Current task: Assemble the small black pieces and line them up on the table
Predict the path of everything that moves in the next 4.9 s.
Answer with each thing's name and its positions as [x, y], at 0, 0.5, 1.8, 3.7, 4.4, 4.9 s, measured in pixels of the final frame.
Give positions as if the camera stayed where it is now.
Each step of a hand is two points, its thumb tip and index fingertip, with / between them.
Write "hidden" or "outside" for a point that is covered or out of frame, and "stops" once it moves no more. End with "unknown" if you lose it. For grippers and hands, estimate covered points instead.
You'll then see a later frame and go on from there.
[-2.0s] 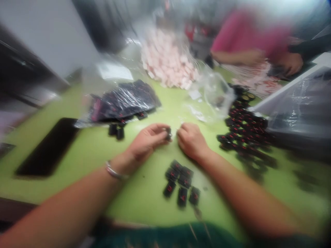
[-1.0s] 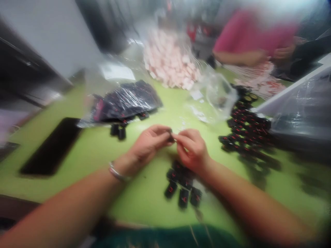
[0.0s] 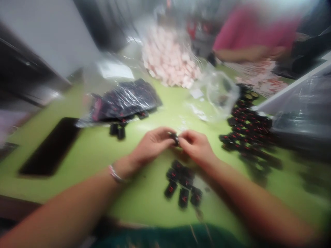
small black piece with red mark: [175, 139] [176, 139] [176, 139] [161, 169] stops
small black piece with red mark: [143, 115] [143, 115] [143, 115] hidden [162, 129] [171, 139]
left hand: [176, 142]/[176, 134] [178, 141]/[177, 135] [177, 144]/[179, 138] [157, 128]/[162, 123] [165, 132]/[168, 125] [172, 140]/[177, 132]
right hand: [179, 140]/[180, 143] [178, 139]/[180, 142] [180, 141]/[183, 145] [190, 130]/[187, 132] [181, 134]/[181, 136] [181, 138]/[179, 140]

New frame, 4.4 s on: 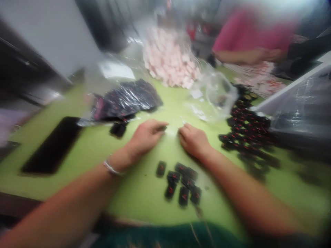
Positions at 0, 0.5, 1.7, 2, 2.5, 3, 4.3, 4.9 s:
small black piece with red mark: [162, 128] [172, 138] [172, 136] [170, 130] [170, 132] [171, 134] [175, 140] [175, 142]
left hand: [165, 132]/[168, 125] [172, 139]/[177, 131] [172, 136]/[174, 130] [169, 130]/[170, 124] [170, 133]/[171, 127] [171, 134]/[172, 128] [177, 141]/[180, 134] [177, 142]/[181, 135]
right hand: [181, 134]/[181, 136] [181, 137]/[179, 140] [179, 146]/[171, 138] [200, 124]/[196, 121] [192, 130]/[190, 132] [192, 132]/[192, 135] [178, 137]/[180, 141] [176, 139]/[183, 139]

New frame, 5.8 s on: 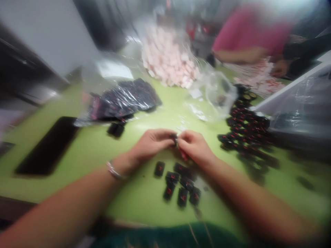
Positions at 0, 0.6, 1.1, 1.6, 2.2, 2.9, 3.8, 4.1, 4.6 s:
right hand: [177, 141]/[181, 144] [177, 137]/[179, 142] [176, 137]/[183, 144] [176, 139]/[179, 143] [179, 144]/[183, 147] [179, 141]/[182, 145] [177, 137]/[180, 143] [178, 133]/[179, 140] [178, 139]/[180, 142]

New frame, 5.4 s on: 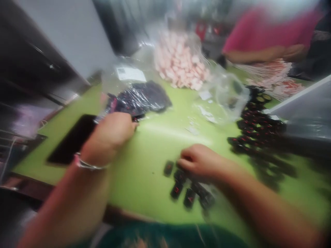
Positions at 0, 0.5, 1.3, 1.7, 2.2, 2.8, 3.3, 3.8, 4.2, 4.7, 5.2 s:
small black piece with red mark: [155, 133] [168, 136] [176, 140] [178, 140] [182, 139] [182, 135] [182, 138] [183, 139] [183, 140] [185, 145] [179, 133]
small black piece with red mark: [149, 129] [162, 130] [166, 129] stops
left hand: [139, 125]/[130, 127] [162, 123]/[161, 123] [176, 145]/[176, 143] [180, 137]/[180, 129] [185, 141]/[186, 132] [182, 134]/[180, 132] [184, 138]/[188, 134] [185, 139]/[188, 136] [185, 139]/[188, 137] [186, 146]/[189, 143] [181, 134]/[181, 130]
right hand: [181, 161]/[188, 166] [204, 131]/[200, 132] [207, 133]/[202, 134] [201, 136]/[201, 138] [190, 138]/[190, 141] [184, 148]/[182, 150] [191, 137]/[191, 140] [189, 141]/[186, 143] [189, 143]/[186, 145] [185, 147]/[193, 145] [202, 130]/[200, 131]

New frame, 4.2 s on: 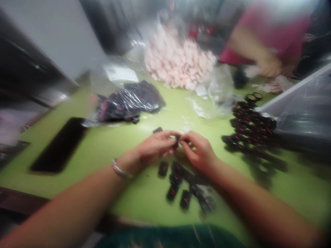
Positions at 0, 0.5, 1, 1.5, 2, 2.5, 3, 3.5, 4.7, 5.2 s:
small black piece with red mark: [177, 141] [179, 146] [172, 134] [174, 136] [177, 139] [179, 141] [178, 139] stops
left hand: [180, 140]/[183, 137] [181, 147]/[184, 144] [175, 134]/[175, 130] [176, 137]/[177, 131] [179, 139]/[181, 136] [179, 144]/[182, 137] stops
right hand: [184, 143]/[181, 145] [179, 147]/[188, 146] [197, 130]/[195, 131] [190, 134]/[189, 136] [183, 139]/[182, 142] [180, 141]/[185, 140] [180, 140]/[184, 145] [182, 143]/[185, 146] [181, 140]/[184, 143] [182, 139]/[185, 143]

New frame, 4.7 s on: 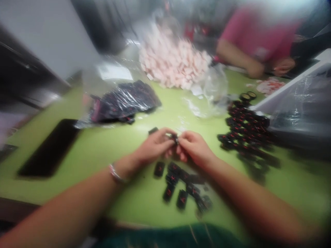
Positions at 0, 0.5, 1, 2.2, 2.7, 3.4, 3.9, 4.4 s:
small black piece with red mark: [173, 138] [174, 138] [175, 141] [174, 141] [171, 165] stops
small black piece with red mark: [153, 131] [153, 131] [153, 131] [153, 131] [154, 130] [164, 131] [172, 139] [173, 141]
left hand: [176, 141]/[177, 136] [177, 142]/[178, 136] [175, 145]/[179, 138] [176, 147]/[179, 139] [157, 131]/[158, 131] [167, 133]/[167, 122] [174, 141]/[178, 132] [174, 142]/[178, 134]
right hand: [177, 139]/[180, 143] [177, 139]/[180, 142] [180, 143]/[184, 145] [177, 140]/[182, 147] [196, 127]/[197, 134] [194, 132]/[192, 135] [179, 138]/[178, 141] [177, 141]/[178, 144]

